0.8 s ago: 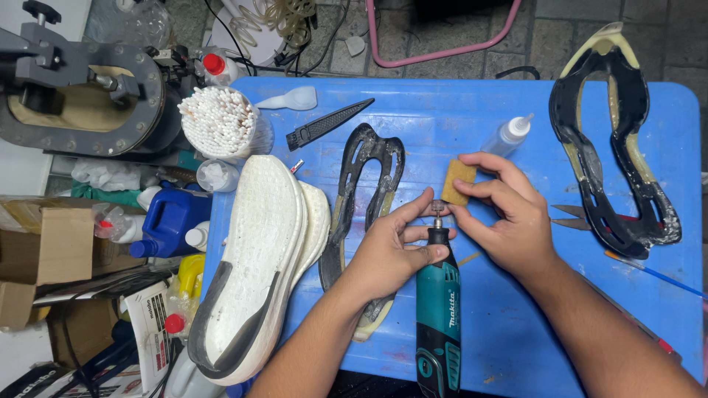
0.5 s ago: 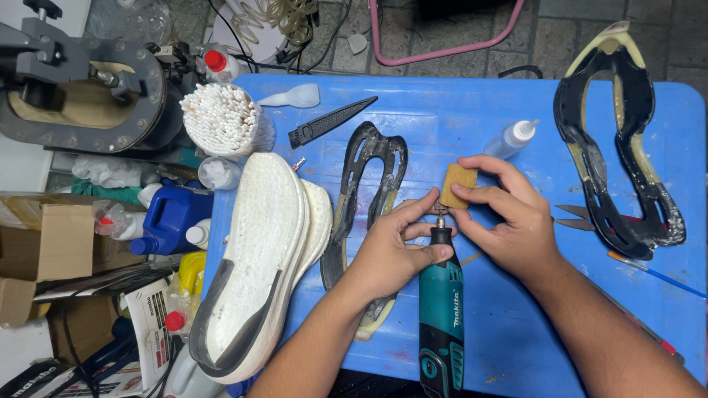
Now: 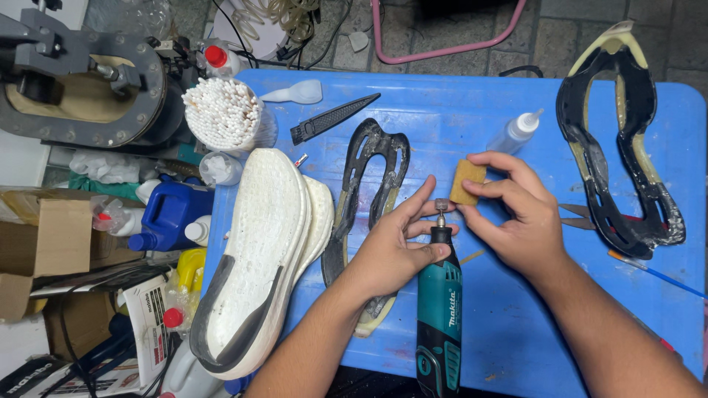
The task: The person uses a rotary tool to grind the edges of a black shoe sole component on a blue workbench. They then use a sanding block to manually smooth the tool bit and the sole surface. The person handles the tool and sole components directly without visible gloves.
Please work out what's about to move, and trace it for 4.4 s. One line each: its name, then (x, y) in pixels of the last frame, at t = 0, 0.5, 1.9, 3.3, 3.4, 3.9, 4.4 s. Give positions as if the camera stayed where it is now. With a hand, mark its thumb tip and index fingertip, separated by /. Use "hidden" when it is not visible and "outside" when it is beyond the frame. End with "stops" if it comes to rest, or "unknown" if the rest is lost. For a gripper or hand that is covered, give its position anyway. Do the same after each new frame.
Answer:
teal Makita rotary tool: (440, 310) (439, 313) (449, 310) (482, 271) (479, 274) stops
tan sanding block: (468, 182) (456, 203) (488, 197) stops
left hand: (444, 253)/(431, 178) (446, 257)/(434, 175) (441, 233)/(441, 188) (477, 384)/(449, 305) (459, 383)/(448, 314) (366, 278)/(363, 271) (370, 264)/(363, 249)
right hand: (462, 205)/(469, 183) (454, 228)/(456, 203) outside (487, 252)/(474, 227) (483, 255)/(470, 230) (476, 262)/(468, 233) (468, 266)/(466, 233)

